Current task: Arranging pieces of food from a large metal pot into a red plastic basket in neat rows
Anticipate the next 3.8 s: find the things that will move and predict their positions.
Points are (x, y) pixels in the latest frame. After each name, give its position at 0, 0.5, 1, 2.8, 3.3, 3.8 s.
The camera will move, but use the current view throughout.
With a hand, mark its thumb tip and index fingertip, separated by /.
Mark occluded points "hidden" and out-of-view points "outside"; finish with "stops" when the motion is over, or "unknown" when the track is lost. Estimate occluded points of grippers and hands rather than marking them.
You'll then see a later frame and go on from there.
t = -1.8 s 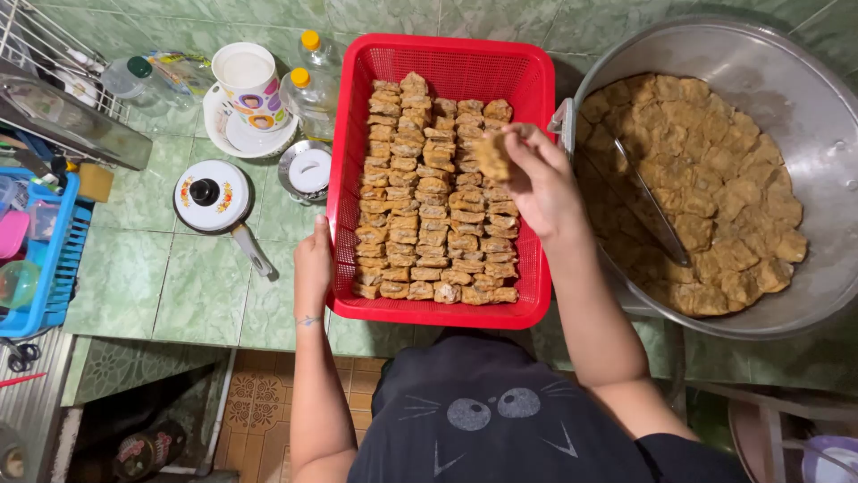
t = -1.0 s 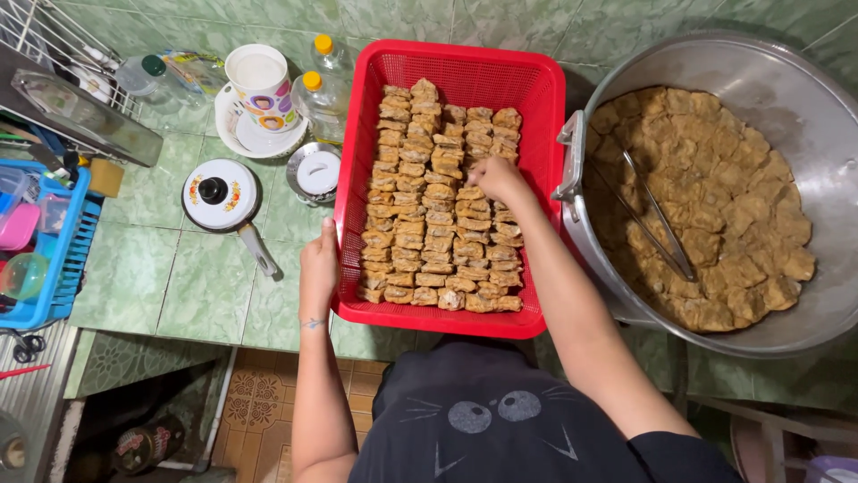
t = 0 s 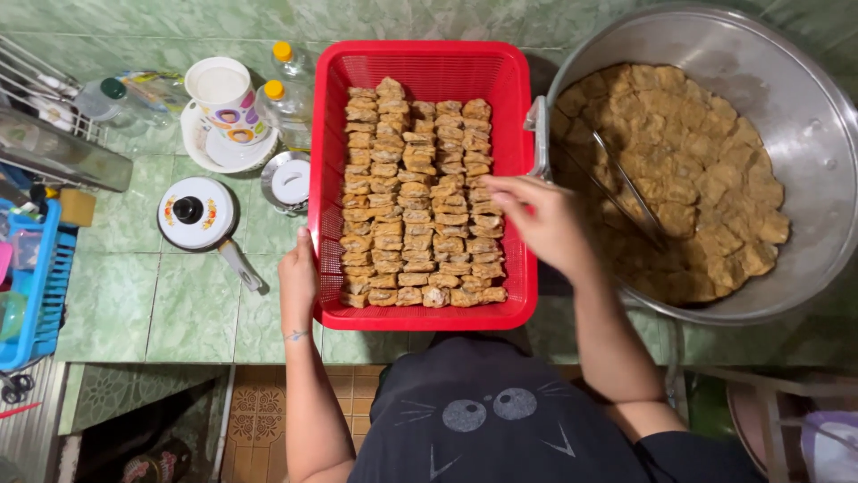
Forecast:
metal tongs: (625, 196) (626, 185) hidden (691, 111) stops
fried tofu piece: hidden hidden hidden (618, 202) (644, 170) (639, 169)
left hand: (304, 234)/(322, 268) (308, 231)/(325, 267) (306, 233)/(322, 271) (316, 233)/(309, 218) unknown
right hand: (496, 197)/(482, 185) (612, 208)/(630, 164) (682, 149)/(682, 150) (618, 224)/(620, 207) (629, 177)/(659, 160) (630, 169)/(660, 157)

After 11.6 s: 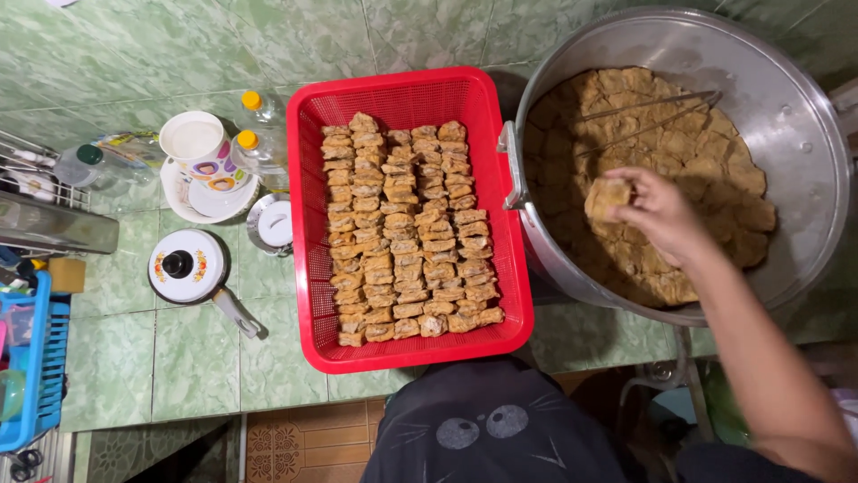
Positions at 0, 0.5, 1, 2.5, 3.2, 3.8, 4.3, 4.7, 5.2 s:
fried tofu piece: (607, 199) (567, 225) (486, 211) (408, 142) (396, 152) stops
right hand: (607, 216)/(607, 179) (568, 245)/(570, 233) (477, 233)/(497, 198) (411, 150)/(403, 135) (407, 163)/(395, 144) (398, 154)/(376, 128) (639, 203)/(626, 190) (830, 244)/(835, 220) (749, 178)/(737, 170)

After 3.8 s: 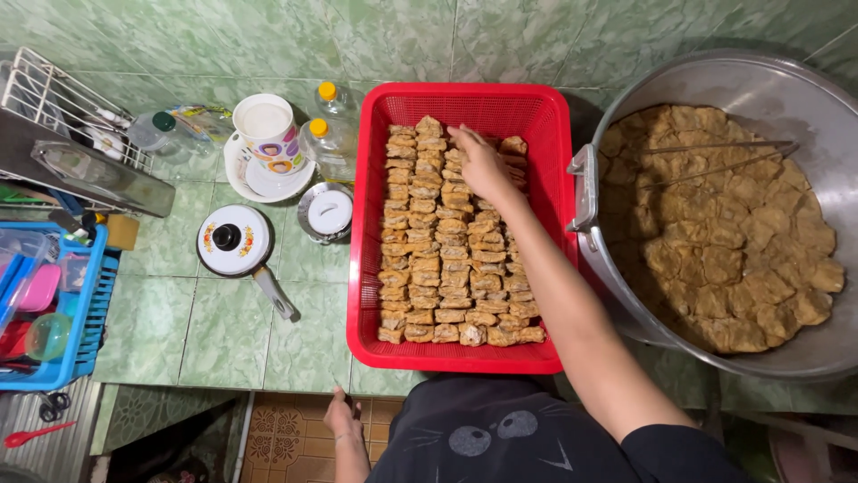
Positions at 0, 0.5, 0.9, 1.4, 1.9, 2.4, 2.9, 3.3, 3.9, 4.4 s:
fried tofu piece: hidden hidden hidden hidden hidden (818, 226) outside (715, 221) (646, 210) (618, 207)
left hand: (338, 384)/(345, 390) (338, 385)/(344, 393) (338, 385)/(343, 392) (337, 387)/(344, 394) (339, 389)/(345, 393) (338, 389)/(345, 394) (339, 387)/(344, 394) (339, 385)/(344, 393) (335, 385)/(338, 392) (294, 276)/(296, 275)
right hand: (467, 158)/(449, 130) (728, 241)/(714, 226) outside (828, 233)/(814, 223) (798, 230)/(816, 208) (802, 242)/(824, 225) outside (708, 244)/(730, 213) (645, 228)/(673, 190) (630, 218)/(649, 183)

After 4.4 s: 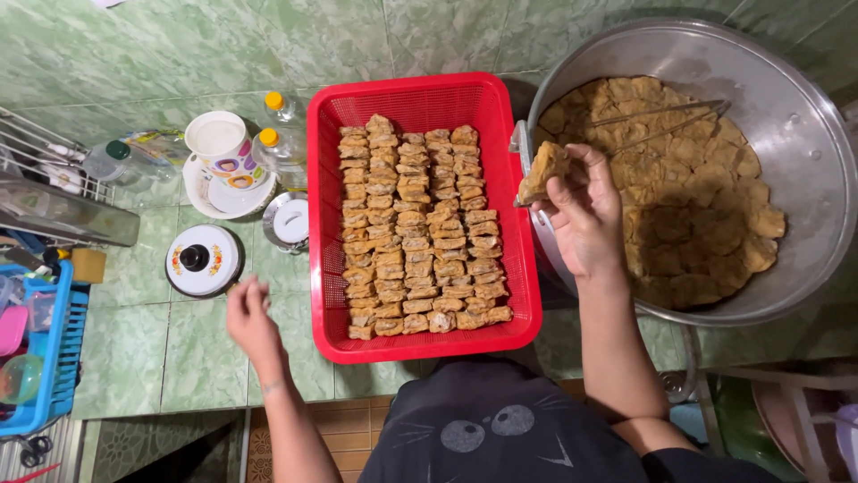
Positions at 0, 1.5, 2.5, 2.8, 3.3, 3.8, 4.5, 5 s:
fried tofu piece: (543, 172) (420, 109) (417, 139) (412, 140) (404, 138) (408, 137) (415, 135) (415, 135)
left hand: (253, 281)/(257, 280) (309, 187)/(313, 190) (311, 183)/(314, 191) (311, 183)/(315, 191) (311, 184)/(314, 190) (312, 184)/(314, 189) (313, 189)/(323, 203) (313, 190)/(320, 195)
right hand: (553, 180)/(569, 146) (425, 101)/(435, 95) (416, 127)/(425, 131) (408, 132)/(412, 137) (398, 131)/(400, 147) (399, 122)/(407, 118) (798, 167)/(801, 148) (746, 201)/(755, 196)

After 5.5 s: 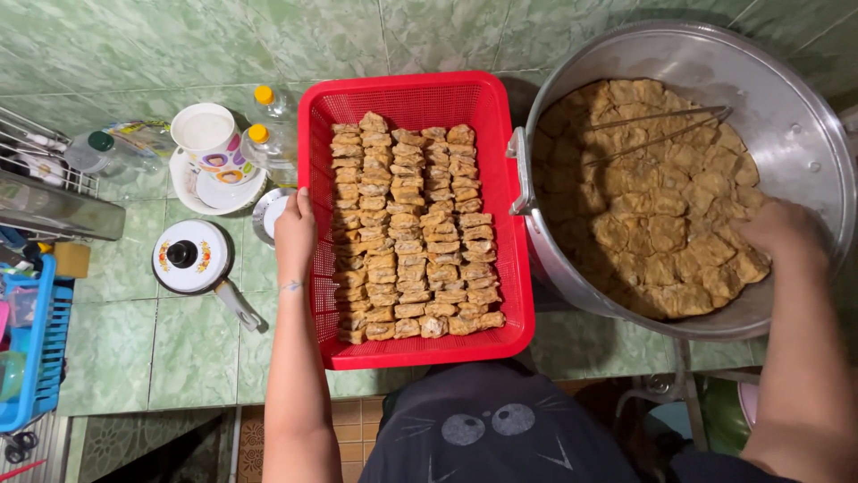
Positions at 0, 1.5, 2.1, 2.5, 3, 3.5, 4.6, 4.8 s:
fried tofu piece: hidden (746, 206) (697, 195) (690, 198) (676, 206) (677, 212) (685, 194) (609, 214)
right hand: (726, 224)/(747, 207) (723, 222)/(754, 203) (703, 201)/(710, 181) (694, 211)/(702, 188) (684, 212)/(685, 194) (669, 209)/(675, 202) (697, 204)/(687, 163) (618, 232)/(617, 195)

